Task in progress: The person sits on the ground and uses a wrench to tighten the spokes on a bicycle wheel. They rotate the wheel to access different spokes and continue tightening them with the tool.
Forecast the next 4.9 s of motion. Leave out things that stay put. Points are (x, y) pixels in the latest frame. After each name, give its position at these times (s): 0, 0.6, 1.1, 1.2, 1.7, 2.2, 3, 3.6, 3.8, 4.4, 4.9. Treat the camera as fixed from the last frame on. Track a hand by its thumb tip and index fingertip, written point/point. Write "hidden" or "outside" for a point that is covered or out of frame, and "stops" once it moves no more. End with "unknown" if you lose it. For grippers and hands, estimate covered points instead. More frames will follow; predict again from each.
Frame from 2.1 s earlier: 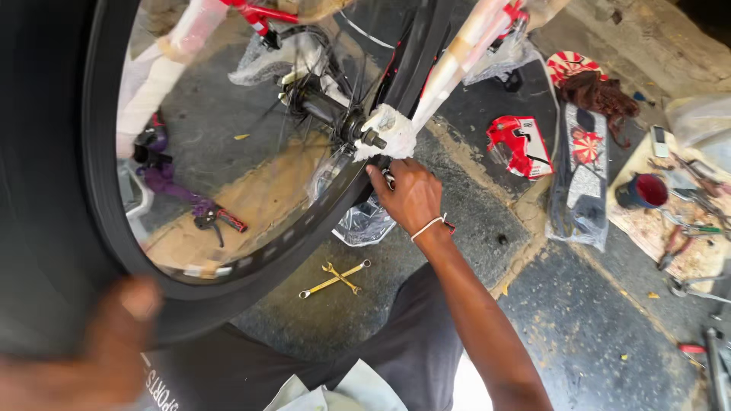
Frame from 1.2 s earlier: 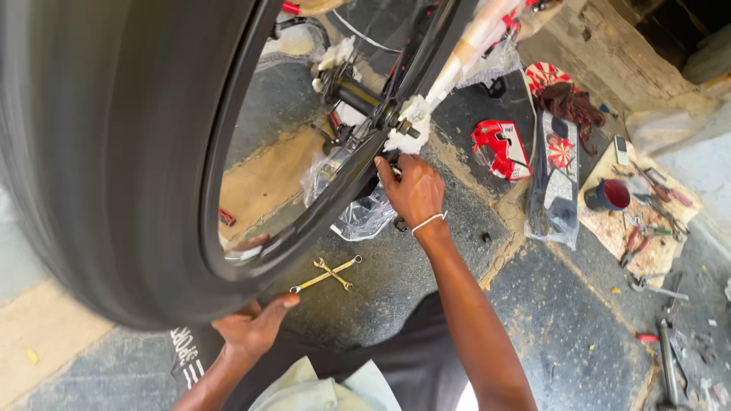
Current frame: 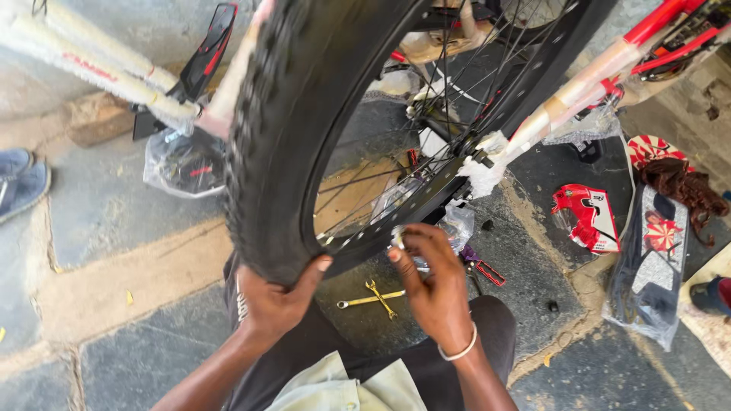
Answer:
black bicycle wheel with fat tire: (440, 123) (458, 128) (448, 124) (444, 123) (445, 121) (442, 120) (438, 120) (439, 132) (449, 132) stops
round silver spoke wrench: (399, 239) (421, 200) (437, 224) (431, 206) (418, 203) (447, 225) (392, 324) (387, 237) (363, 198) (385, 212) (384, 211)
left hand: (324, 260)/(298, 235) (291, 243)/(274, 210) (403, 164)/(404, 174) (399, 163)/(403, 183) (387, 159)/(378, 183) (394, 180)/(389, 188) (366, 138)/(380, 175) (290, 272)/(294, 215) (317, 250)/(287, 210) (313, 245)/(281, 210) (306, 262)/(268, 189)
right hand: (394, 251)/(403, 240) (396, 192)/(416, 217) (414, 217)/(423, 220) (405, 205)/(418, 209) (396, 198)/(410, 213) (447, 227)/(437, 229) (406, 318)/(394, 322) (370, 260)/(394, 243) (345, 218)/(373, 188) (376, 230)/(383, 214) (364, 238)/(376, 218)

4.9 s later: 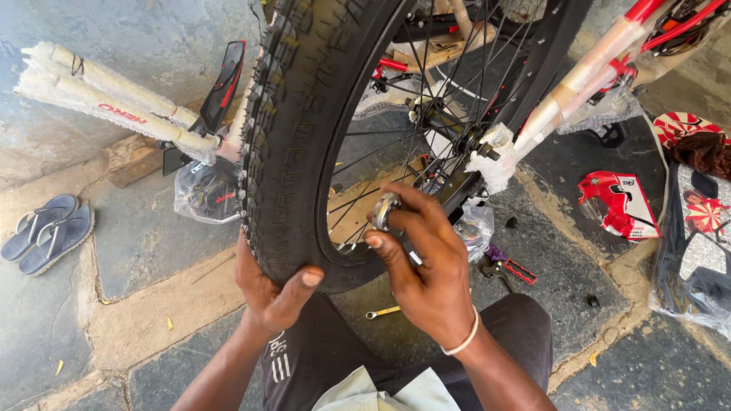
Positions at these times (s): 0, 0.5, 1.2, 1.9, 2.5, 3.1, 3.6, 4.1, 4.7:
round silver spoke wrench: (385, 211) (374, 210) (375, 206) (340, 204) (335, 196) (338, 210) (361, 206) (354, 181) (341, 192)
left hand: (316, 268)/(274, 203) (318, 268)/(287, 205) (318, 269)/(293, 211) (310, 274)/(307, 206) (306, 266)/(305, 196) (311, 273)/(315, 208) (324, 263)/(255, 194) (292, 261)/(257, 190) (284, 258)/(286, 193)
right hand: (368, 239)/(378, 219) (358, 230)/(380, 211) (363, 229)/(389, 193) (342, 229)/(344, 180) (330, 224)/(342, 174) (341, 222)/(341, 211) (352, 223)/(364, 208) (358, 201)/(356, 168) (342, 216)/(340, 188)

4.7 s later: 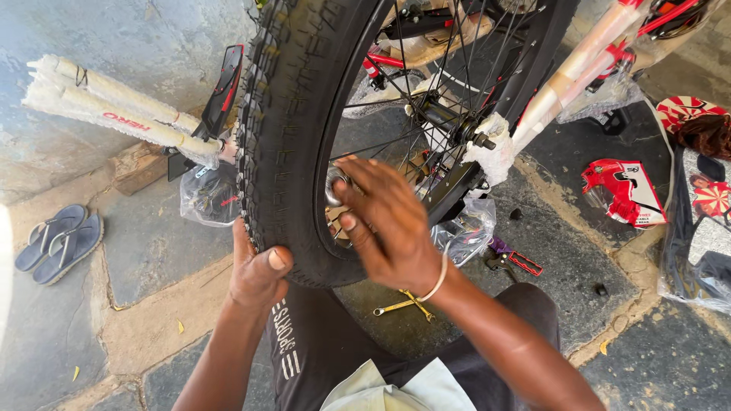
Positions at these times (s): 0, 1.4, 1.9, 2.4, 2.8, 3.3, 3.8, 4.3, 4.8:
black bicycle wheel with fat tire: (442, 118) (444, 114) (442, 113) (403, 104) (382, 96) (378, 96) (395, 115) (402, 118) (421, 120)
round silver spoke wrench: (336, 186) (332, 189) (332, 192) (362, 195) (443, 182) (454, 182) (449, 191) (337, 199) (329, 194)
left hand: (283, 255)/(284, 191) (286, 264)/(272, 189) (285, 268)/(283, 191) (303, 204)/(257, 162) (329, 240)/(305, 201) (339, 233)/(318, 185) (354, 234)/(337, 190) (318, 261)/(318, 200) (305, 255)/(311, 186)
right hand: (338, 210)/(334, 183) (340, 193)/(328, 167) (332, 223)/(330, 190) (360, 212)/(371, 194) (429, 205)/(449, 188) (445, 200)/(468, 180) (441, 199)/(470, 170) (351, 233)/(335, 184) (342, 204)/(340, 189)

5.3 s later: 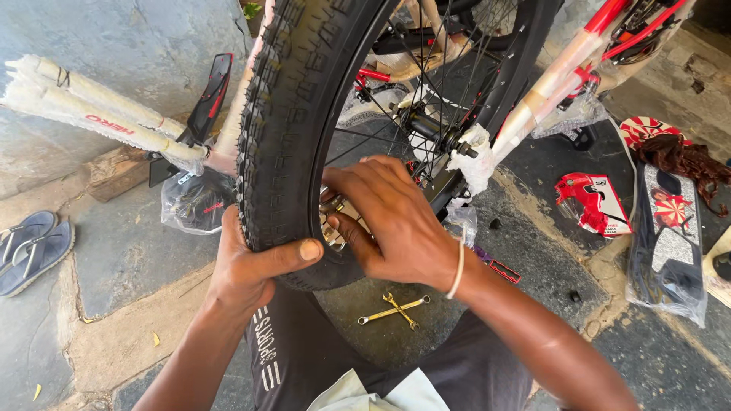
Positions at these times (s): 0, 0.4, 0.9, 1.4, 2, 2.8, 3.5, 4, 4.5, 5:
round silver spoke wrench: (328, 196) (335, 206) (333, 178) (335, 178) (329, 180) (330, 177) (339, 175) (338, 187) (333, 186) (339, 184)
left hand: (313, 249)/(310, 198) (312, 254)/(311, 201) (276, 219)/(276, 159) (275, 228)/(284, 178) (270, 233)/(293, 173) (280, 235)/(296, 180) (273, 238)/(279, 179) (283, 236)/(285, 187) (273, 236)/(282, 176) (276, 231)/(273, 177)
right hand: (344, 221)/(335, 181) (325, 224)/(337, 206) (336, 184)/(345, 156) (343, 184)/(347, 168) (324, 201)/(332, 185) (342, 183)/(337, 153) (335, 194)/(349, 174) (348, 224)/(340, 162) (337, 208)/(344, 171) (338, 209)/(349, 177)

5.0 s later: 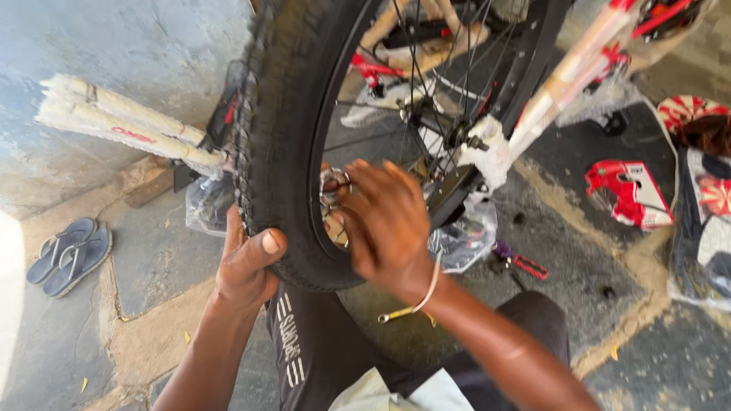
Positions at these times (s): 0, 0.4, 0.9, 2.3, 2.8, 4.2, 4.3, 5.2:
round silver spoke wrench: (332, 185) (323, 188) (323, 181) (327, 188) (320, 182) (326, 172) (319, 169) (353, 161)
left hand: (274, 236)/(272, 182) (272, 242)/(273, 184) (258, 234)/(263, 184) (256, 231)/(265, 177) (258, 230)/(263, 180) (261, 233)/(291, 175) (257, 226)/(288, 168) (268, 221)/(286, 157)
right hand: (334, 210)/(341, 177) (331, 199)/(330, 182) (335, 205)/(328, 160) (322, 214)/(327, 189) (328, 187)/(329, 169) (332, 190)/(327, 162) (341, 179)/(333, 162) (366, 160)/(365, 148)

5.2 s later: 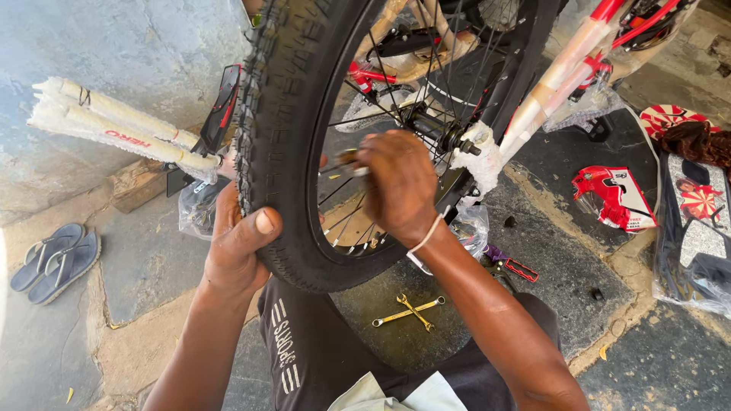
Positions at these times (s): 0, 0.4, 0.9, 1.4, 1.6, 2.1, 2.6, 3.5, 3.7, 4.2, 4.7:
round silver spoke wrench: (352, 162) (325, 173) (324, 176) (355, 164) (322, 151) (331, 159) (334, 163) (324, 167) (332, 173) (355, 189) (336, 183)
left hand: (269, 221)/(286, 158) (262, 224)/(283, 170) (269, 222)/(284, 174) (254, 242)/(257, 146) (258, 202)/(248, 145) (274, 204)/(288, 153) (285, 217)/(286, 145) (274, 233)/(291, 176) (275, 231)/(287, 178) (263, 244)/(268, 161) (278, 225)/(297, 179)
right hand: (364, 161)/(364, 149) (325, 198)/(323, 142) (332, 177)/(326, 155) (348, 182)/(358, 159) (324, 171)/(324, 142) (341, 171)/(339, 147) (333, 185)/(340, 164) (331, 174)/(329, 147) (331, 192)/(331, 163) (338, 196)/(367, 178) (343, 195)/(338, 160)

